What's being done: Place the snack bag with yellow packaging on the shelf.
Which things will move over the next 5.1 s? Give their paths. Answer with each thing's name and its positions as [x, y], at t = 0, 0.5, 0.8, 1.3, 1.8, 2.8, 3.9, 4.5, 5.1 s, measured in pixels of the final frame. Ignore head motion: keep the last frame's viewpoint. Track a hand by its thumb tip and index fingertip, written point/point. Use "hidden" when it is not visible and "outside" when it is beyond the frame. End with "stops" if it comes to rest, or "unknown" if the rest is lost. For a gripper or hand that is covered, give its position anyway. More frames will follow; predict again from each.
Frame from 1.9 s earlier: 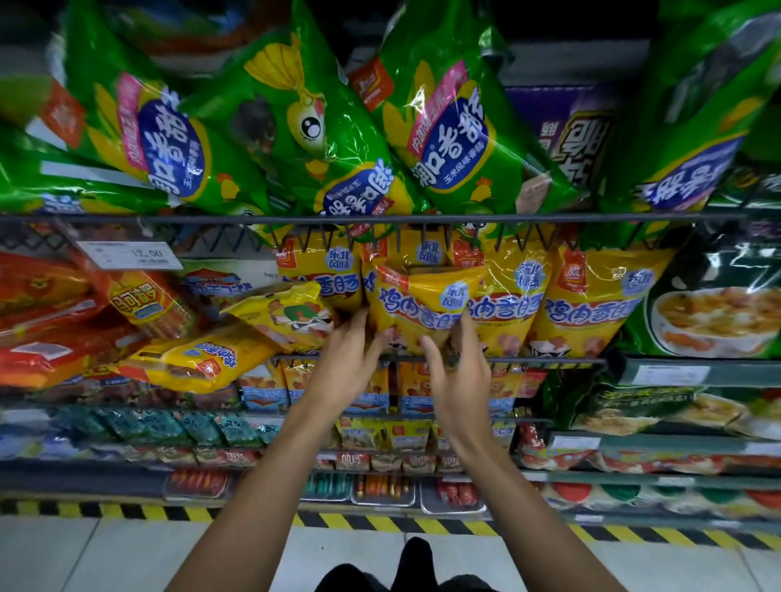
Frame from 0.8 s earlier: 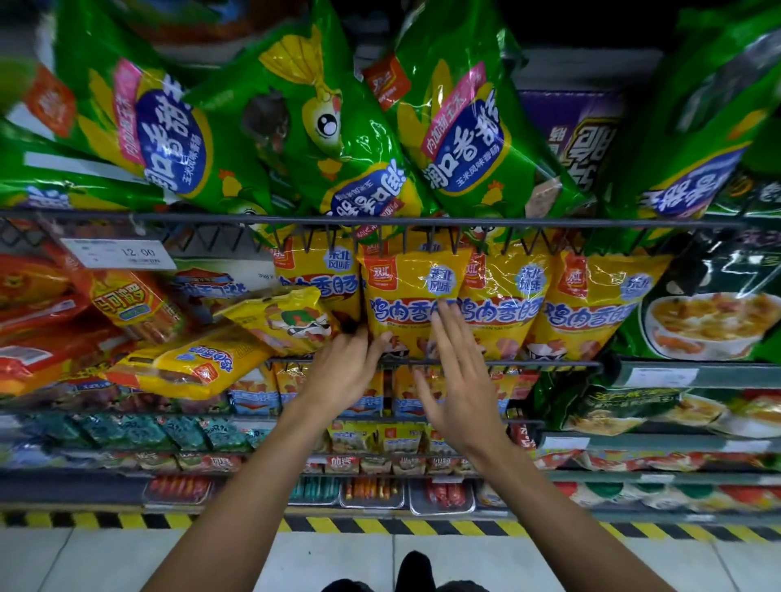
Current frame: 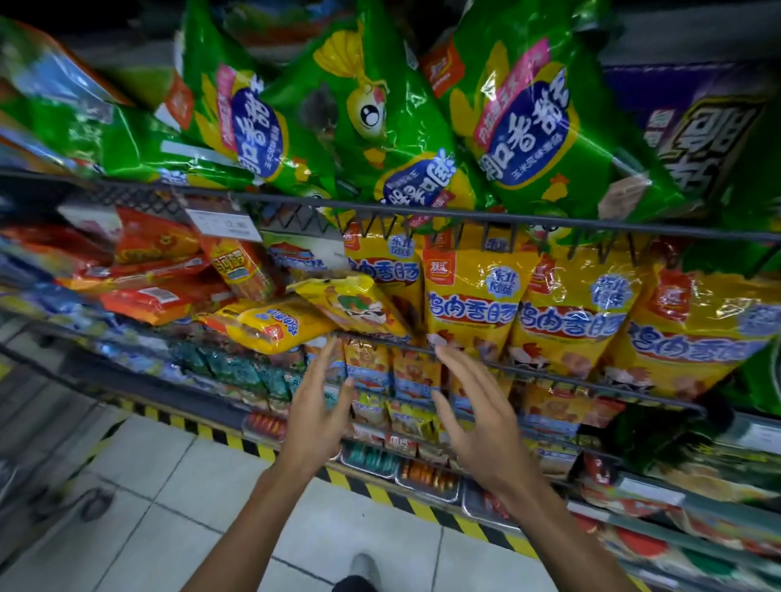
yellow chicken sausage bag: [353, 304] [353, 304] [351, 301] [387, 316] [383, 326] [366, 303] [383, 298] [373, 287] [364, 286]
left hand: [354, 377]/[339, 333] [335, 368]/[318, 318] [330, 370]/[321, 318] [348, 367]/[330, 319] [338, 358]/[355, 326] [343, 310]/[344, 283] [355, 313]/[352, 285] [354, 322]/[342, 288] [361, 321]/[355, 281]
right hand: [433, 394]/[438, 346] [354, 329]/[391, 290] [360, 316]/[385, 308] [378, 337]/[385, 330] [413, 347]/[410, 342] [385, 333]/[429, 296] [371, 345]/[418, 309] [380, 352]/[412, 308] [377, 318]/[407, 272]

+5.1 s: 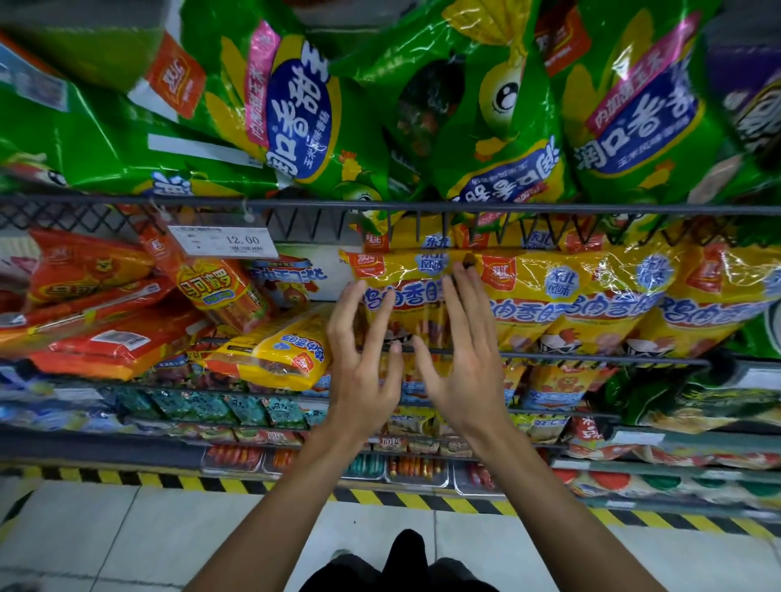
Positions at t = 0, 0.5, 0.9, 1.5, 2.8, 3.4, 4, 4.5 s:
yellow chicken sausage bag: [525, 302] [525, 293] [524, 289] [537, 291] [524, 298] stops
yellow chicken sausage bag: [404, 294] [409, 281] [414, 276] [421, 281] [386, 281] stops
yellow chicken sausage bag: [276, 349] [276, 349] [276, 349] [276, 349] [303, 337] [331, 340] [311, 337] [320, 311]
left hand: [396, 333]/[388, 289] [442, 304]/[440, 254] [443, 294]/[443, 245] [436, 306]/[441, 256] [265, 349]/[256, 307] [265, 386]/[251, 344] [270, 405]/[265, 364] [274, 370]/[272, 310]
right hand: [417, 328]/[451, 274] [470, 317]/[490, 275] [460, 288]/[491, 234] [464, 307]/[498, 255] [334, 361]/[328, 345] [375, 358]/[397, 386] [304, 352]/[330, 325] [311, 354]/[344, 347]

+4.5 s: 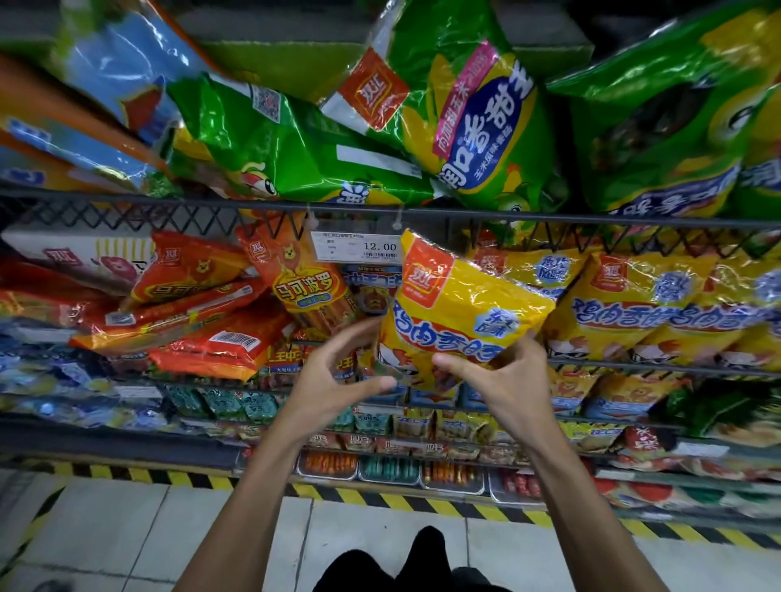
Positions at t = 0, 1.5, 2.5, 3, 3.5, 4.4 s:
yellow chicken sausage bag: [532, 276] [532, 276] [532, 276] [520, 296] [532, 297] [512, 298]
yellow chicken sausage bag: [454, 317] [423, 285] [417, 284] [421, 281] [426, 282] [420, 289]
left hand: [398, 374]/[387, 315] [410, 312]/[398, 296] [430, 313]/[429, 264] [452, 291]/[453, 244] [487, 293]/[483, 241] [397, 343]/[367, 302]
right hand: [436, 359]/[483, 353] [411, 350]/[444, 300] [466, 327]/[500, 282] [473, 289]/[502, 260] [497, 290]/[530, 244] [445, 391]/[460, 335]

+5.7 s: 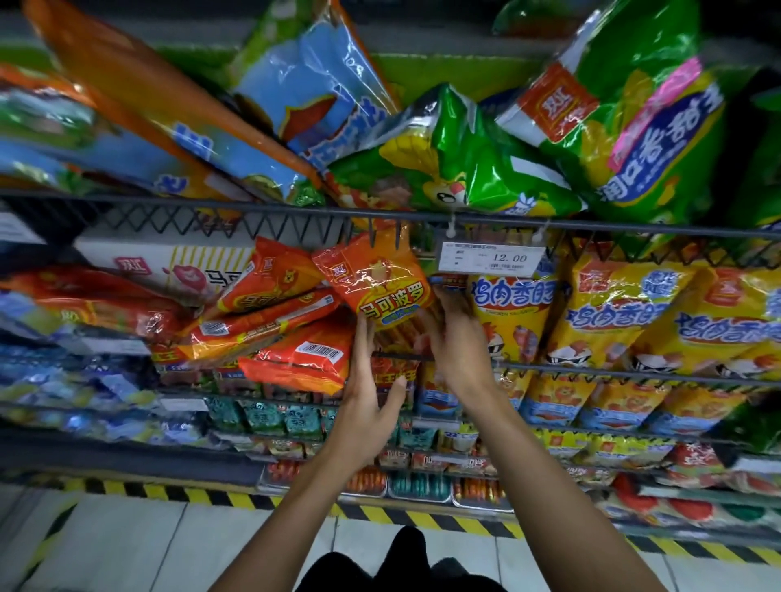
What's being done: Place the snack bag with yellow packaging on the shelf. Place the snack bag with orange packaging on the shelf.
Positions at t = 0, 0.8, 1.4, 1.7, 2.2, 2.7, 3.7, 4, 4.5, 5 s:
orange Marco Polo sausage bag: [388, 293] [415, 292] [421, 291] stops
orange Marco Polo sausage bag: [305, 356] [305, 356] [305, 356] [305, 356] [305, 356] [305, 356] [337, 296] [338, 294] [363, 341] [329, 341]
left hand: [404, 373]/[364, 314] [416, 353]/[388, 293] [418, 360]/[399, 299] [417, 366]/[411, 308] [422, 353]/[420, 295] [303, 416]/[295, 393] [294, 324]/[294, 303] [295, 323]/[294, 303] [309, 378]/[303, 324] [294, 326]/[291, 304]
right hand: [424, 306]/[430, 284] [449, 320]/[449, 309] [452, 336]/[465, 307] [426, 347]/[446, 302] [432, 337]/[450, 290] [368, 394]/[378, 337] [349, 309]/[374, 318] [361, 309]/[372, 305] [394, 347]/[395, 329] [393, 383]/[387, 374]

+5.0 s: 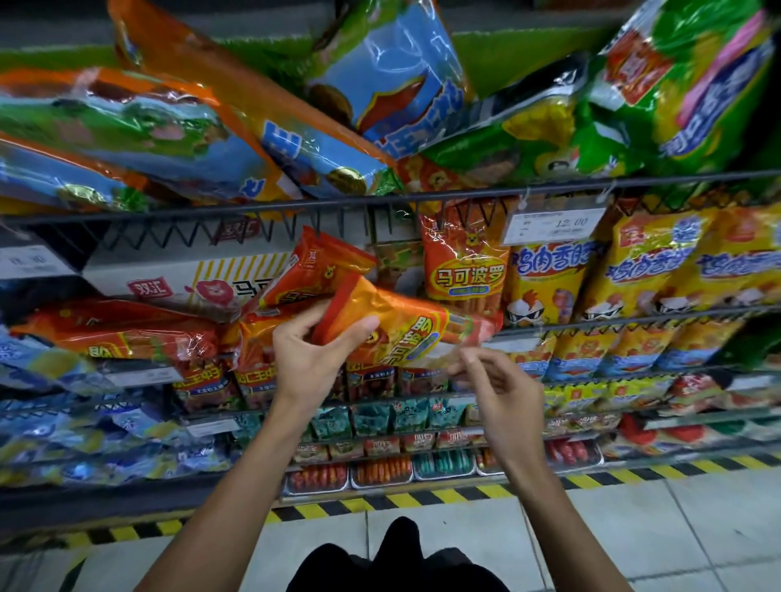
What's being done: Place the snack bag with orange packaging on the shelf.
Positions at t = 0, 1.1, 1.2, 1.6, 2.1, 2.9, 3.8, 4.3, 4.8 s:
orange Marco Polo sausage bag: [404, 328] [405, 278] [401, 275] [400, 282] [397, 281] [392, 274] stops
orange Marco Polo sausage bag: [262, 333] [262, 333] [262, 333] [262, 333] [262, 333] [262, 333] [262, 333] [300, 329] [301, 328]
left hand: [373, 318]/[365, 297] [369, 316]/[358, 281] [369, 316]/[363, 284] [372, 319]/[364, 280] [365, 308]/[351, 272] [351, 342]/[362, 301] [322, 383]/[336, 351] [236, 316]/[244, 288] [269, 297]/[276, 260]
right hand: [466, 359]/[459, 352] [422, 303]/[427, 298] [416, 297]/[417, 287] [413, 300]/[424, 292] [409, 319]/[428, 275] [394, 322]/[408, 275] [380, 343]/[380, 298] [307, 342]/[304, 295] [299, 337]/[308, 299]

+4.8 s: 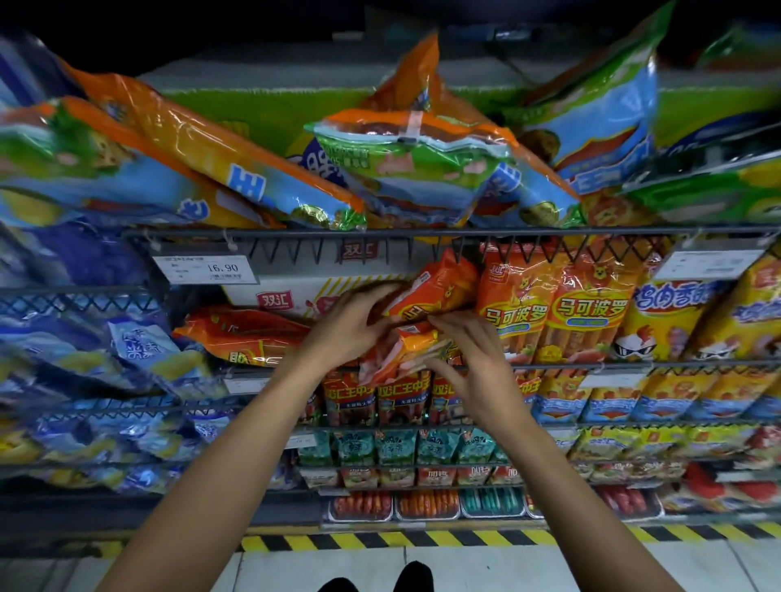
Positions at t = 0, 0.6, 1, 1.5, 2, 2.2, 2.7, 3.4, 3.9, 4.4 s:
orange Marco Polo sausage bag: [405, 348] [409, 340] [412, 336] [400, 325] [379, 320] [391, 318] [413, 333] [438, 374] [464, 348] [460, 314]
orange Marco Polo sausage bag: [430, 289] [418, 293] [375, 294] [364, 289] stops
left hand: [397, 316]/[402, 281] [378, 325]/[382, 282] [348, 322]/[337, 279] [321, 311]/[312, 278] [389, 358]/[368, 322] [372, 354]/[356, 331] [367, 356]/[363, 344] [419, 410]/[407, 362] [429, 379]/[422, 342] [416, 338]/[410, 307]
right hand: [429, 356]/[436, 320] [431, 343]/[434, 319] [432, 343]/[436, 321] [432, 323]/[439, 306] [406, 318]/[409, 293] [421, 330]/[440, 281] [434, 374]/[440, 354] [446, 359]/[467, 324] [447, 364]/[454, 339] [449, 327]/[461, 319]

